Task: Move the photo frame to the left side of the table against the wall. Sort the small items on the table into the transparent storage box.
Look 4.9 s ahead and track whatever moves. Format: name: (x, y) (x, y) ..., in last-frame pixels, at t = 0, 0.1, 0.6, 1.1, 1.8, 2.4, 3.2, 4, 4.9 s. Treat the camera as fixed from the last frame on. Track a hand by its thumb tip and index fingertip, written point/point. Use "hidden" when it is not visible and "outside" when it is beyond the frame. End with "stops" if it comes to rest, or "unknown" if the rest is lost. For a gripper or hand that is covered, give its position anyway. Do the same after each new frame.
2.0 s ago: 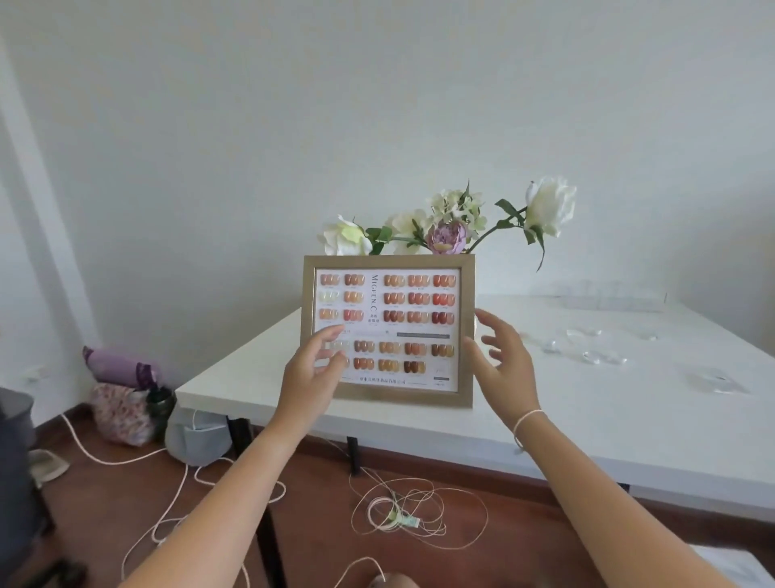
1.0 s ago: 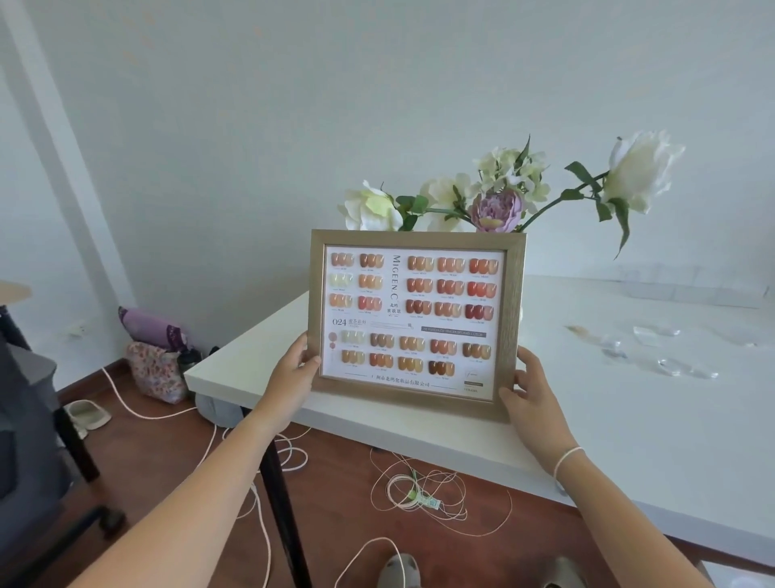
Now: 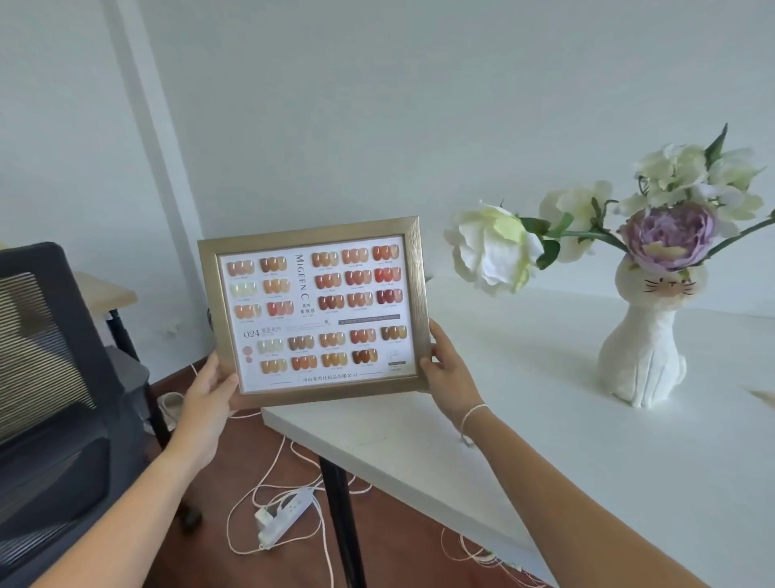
gold photo frame with nail color chart: (317, 312) (334, 305) (442, 277) (489, 259) (495, 265) (497, 271) stops
small bag of orange charms: (763, 396) (763, 396) (763, 396) (763, 396) (763, 396) (763, 396) (763, 396) hidden (750, 369)
left hand: (238, 368)/(238, 335) (258, 354)/(259, 325) (375, 310)/(386, 292) (423, 290)/(436, 273) (430, 294)/(439, 290) (430, 298)/(417, 275) (514, 380)/(515, 351) outside (758, 373)/outside
right hand: (426, 356)/(421, 317) (437, 349)/(432, 310) (522, 314)/(521, 282) (554, 307)/(565, 271) (555, 311)/(570, 276) (561, 303)/(577, 277) (614, 414)/(616, 377) outside outside

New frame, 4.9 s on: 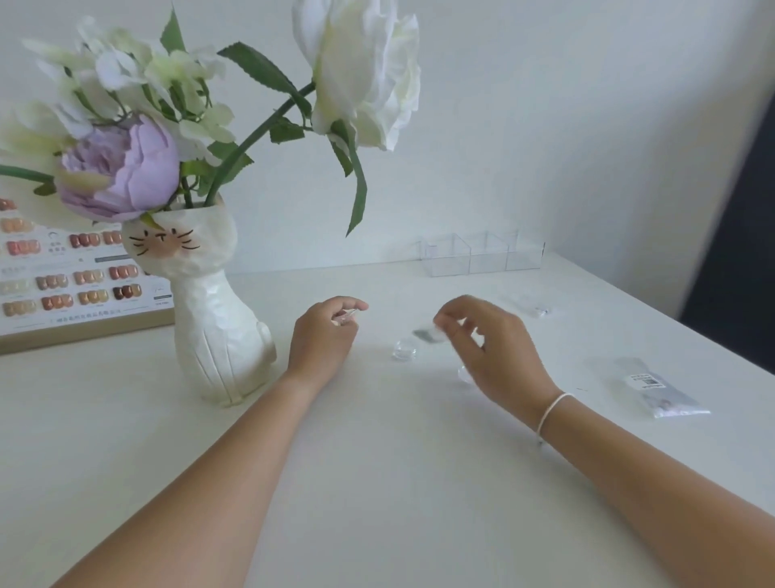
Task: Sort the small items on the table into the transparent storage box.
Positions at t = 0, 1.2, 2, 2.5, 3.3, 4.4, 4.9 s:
small bag of orange charms: (345, 318) (449, 240) (437, 268) stops
small bag of dark metal charms: (430, 333) (485, 252) (489, 261) (480, 269) (454, 234) (454, 267) (454, 267)
small bag of white charms: (444, 330) (444, 330) (444, 330) (448, 335) (427, 276) (450, 227) hidden
left hand: (348, 320)/(371, 308) (436, 222)/(449, 223) (438, 246)/(448, 248) (450, 332)/(451, 321) (417, 269)/(417, 270) (438, 218)/(444, 215) (439, 238)/(446, 233)
right hand: (440, 317)/(434, 330) (509, 244)/(500, 236) (512, 251)/(501, 244) (500, 259)/(488, 252) (473, 224)/(461, 224) (515, 280)/(507, 282) (522, 276)/(514, 279)

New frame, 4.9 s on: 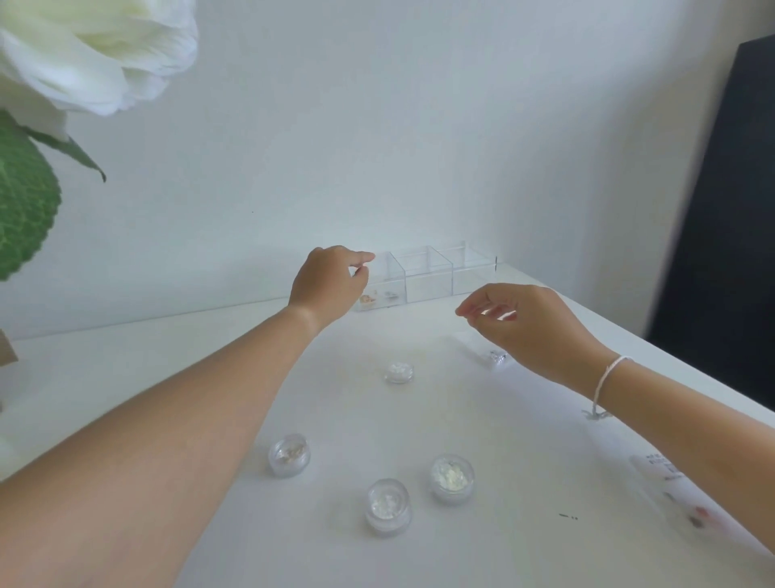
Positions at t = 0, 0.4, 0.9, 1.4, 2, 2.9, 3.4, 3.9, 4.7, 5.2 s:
small clear jar of gold decorations: (288, 455) (288, 455) (291, 450) (321, 387) (407, 237) (411, 268) (415, 288) stops
tiny clear jar of white beads: (398, 372) (398, 372) (398, 372) (415, 339) (466, 259) (466, 269) (440, 247) (420, 268) (414, 278) (414, 278)
left hand: (359, 263)/(371, 254) (376, 317)/(389, 309) (312, 449)/(331, 424) (337, 394)/(340, 378) (414, 238)/(417, 234) (414, 265)/(420, 263) (371, 270)/(371, 259) (369, 266)/(373, 272) (361, 262)/(364, 254) (368, 346)/(385, 331)
right hand: (468, 313)/(455, 320) (492, 336)/(476, 342) (400, 371)/(392, 353) (406, 337)/(417, 338) (464, 257)/(469, 260) (465, 270)/(470, 275) (439, 246)/(445, 247) (421, 267)/(422, 264) (425, 253)/(416, 259) (448, 367)/(438, 365)

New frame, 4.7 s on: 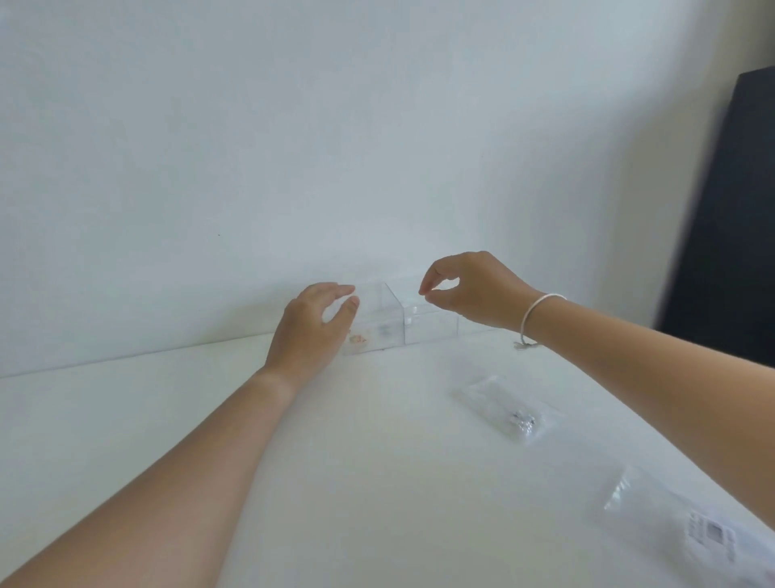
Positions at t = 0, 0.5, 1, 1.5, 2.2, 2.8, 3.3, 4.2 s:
small clear jar of translucent decorations: outside outside outside (410, 538) (429, 279) (428, 313) (443, 330) hidden
small clear jar of pearly flakes: outside outside outside (525, 410) (524, 343) (524, 344) (524, 340) (435, 297)
left hand: (352, 298)/(355, 287) (371, 426)/(392, 401) outside (422, 536)/(437, 528) (432, 284)/(427, 286) (431, 305)/(419, 307) (357, 303)/(356, 287) (367, 307)/(363, 293)
right hand: (429, 289)/(418, 295) (490, 468)/(481, 472) outside (529, 437)/(535, 425) (522, 344)/(527, 344) (521, 341)/(526, 343) (522, 340)/(526, 339) (437, 288)/(432, 293)

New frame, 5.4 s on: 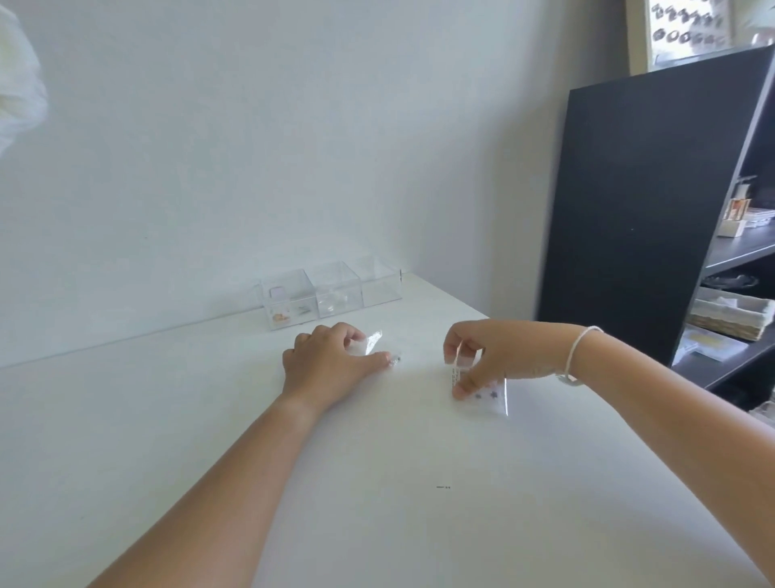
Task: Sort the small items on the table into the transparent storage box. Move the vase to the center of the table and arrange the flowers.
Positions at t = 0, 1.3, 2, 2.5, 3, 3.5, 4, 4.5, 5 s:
white cat vase with flowers: outside outside outside outside outside outside outside outside (35, 334)
cream white rose: (18, 79) (18, 79) (18, 79) (18, 79) (18, 79) (18, 79) (18, 79) (110, 64) (220, 41)
clear bag of silver charms: (378, 350) (376, 273) (380, 281) hidden hidden hidden hidden hidden hidden
clear bag with barcode label: (481, 383) (438, 281) (413, 244) (369, 276) stops
left hand: (397, 353)/(366, 341) (357, 251)/(355, 241) (292, 294)/(281, 282) (290, 291)/(273, 276) (266, 318)/(250, 302) (41, 531)/(65, 462) outside outside (2, 397)/(17, 345)
right hand: (449, 398)/(447, 368) (438, 281)/(440, 261) (418, 243)/(421, 222) (378, 256)/(373, 263) (381, 289)/(373, 283) (218, 454)/(210, 420) outside outside (56, 386)/(86, 334)

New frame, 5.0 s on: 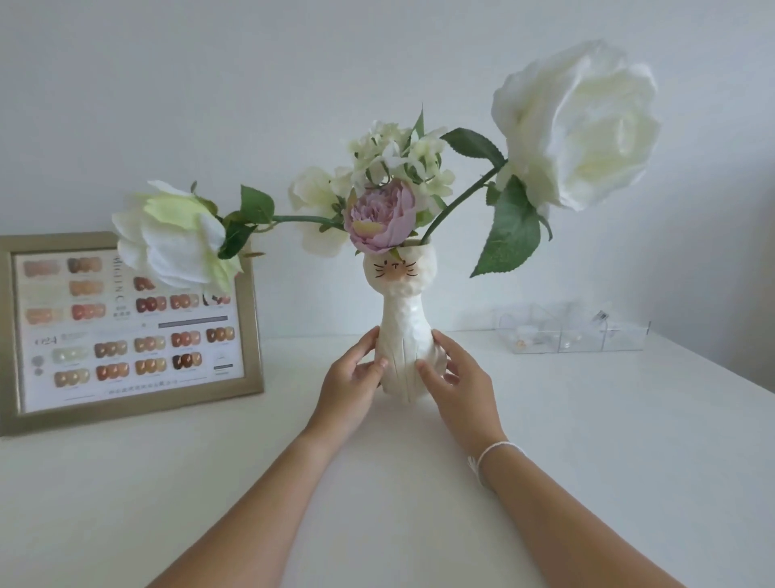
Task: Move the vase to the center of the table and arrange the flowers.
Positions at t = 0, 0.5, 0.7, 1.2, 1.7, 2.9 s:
white cat vase with flowers: (404, 321) (414, 307) stops
white rose with green-tinted petals: (176, 240) (240, 225) (239, 222) (245, 225) (245, 225) (336, 199)
cream white rose: (575, 125) (551, 146) (560, 156) (551, 167) (551, 167) (479, 183)
left hand: (384, 359)/(387, 326) (396, 334)/(403, 307) (396, 336)/(402, 309) (373, 335)/(360, 303) (270, 249)/(228, 242) (328, 220)/(292, 191)
right hand: (418, 360)/(429, 328) (425, 335)/(432, 312) (426, 338)/(433, 314) (440, 338)/(468, 304) (523, 219)/(588, 220) (463, 229)/(471, 198)

